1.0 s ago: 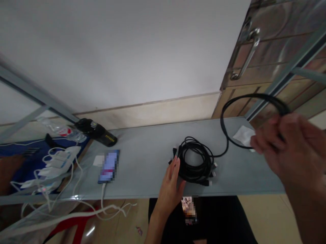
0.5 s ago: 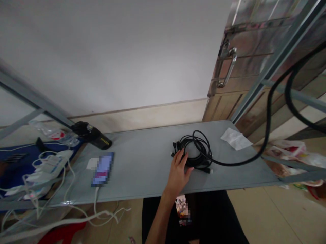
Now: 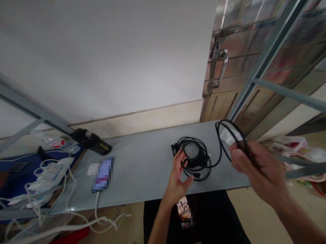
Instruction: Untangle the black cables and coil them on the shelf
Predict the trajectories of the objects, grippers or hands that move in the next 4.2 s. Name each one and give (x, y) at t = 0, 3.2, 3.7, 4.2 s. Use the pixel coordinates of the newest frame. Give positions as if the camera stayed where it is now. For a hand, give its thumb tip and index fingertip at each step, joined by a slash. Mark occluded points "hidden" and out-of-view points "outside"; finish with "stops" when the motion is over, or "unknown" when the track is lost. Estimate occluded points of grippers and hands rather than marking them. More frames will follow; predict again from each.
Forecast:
black cable: (230, 141) outside (301, 175) (266, 193)
left hand: (193, 174)/(184, 152) (185, 141)/(185, 144) (194, 173)/(193, 160) outside/(215, 212)

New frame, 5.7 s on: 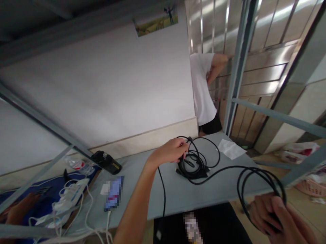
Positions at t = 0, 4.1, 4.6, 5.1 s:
black cable: (257, 190) hidden (151, 191) (147, 179)

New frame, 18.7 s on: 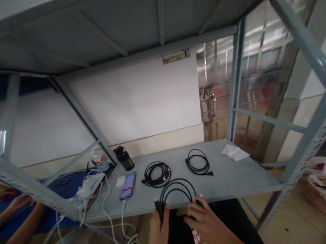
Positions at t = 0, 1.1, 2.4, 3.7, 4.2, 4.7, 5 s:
black cable: (177, 197) (164, 172) (162, 168) stops
black cable: (198, 163) (202, 158) (187, 165) (198, 128) (184, 163) (189, 168) (184, 167)
left hand: (164, 199)/(162, 200) (162, 182)/(157, 173) (185, 169)/(189, 175) (178, 169)/(184, 172) (178, 169)/(184, 173) (182, 170)/(183, 171) (180, 168)/(179, 169)
right hand: (189, 222)/(182, 222) (197, 170)/(199, 169) (190, 178)/(189, 174) (224, 56)/(217, 71) (183, 169)/(181, 170) (186, 181)/(180, 175) (185, 180)/(182, 178)

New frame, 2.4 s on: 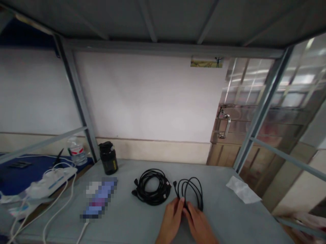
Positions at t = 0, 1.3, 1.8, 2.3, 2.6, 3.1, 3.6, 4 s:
black cable: (190, 195) (224, 154) (185, 191) (189, 198) (183, 196) (155, 182) (156, 182) (156, 185)
left hand: (184, 200)/(186, 210) (176, 198)/(180, 201) (176, 198)/(180, 203) (180, 200)/(179, 199) (178, 197)/(175, 195) (151, 182)/(149, 193) (150, 188)/(139, 184) (158, 197)/(157, 191)
right hand: (187, 213)/(184, 205) (302, 66)/(273, 87) (181, 198)/(177, 199) (180, 215)/(173, 204) (180, 215)/(176, 210) (184, 210)/(180, 202) (183, 210)/(179, 207) (183, 211)/(179, 209)

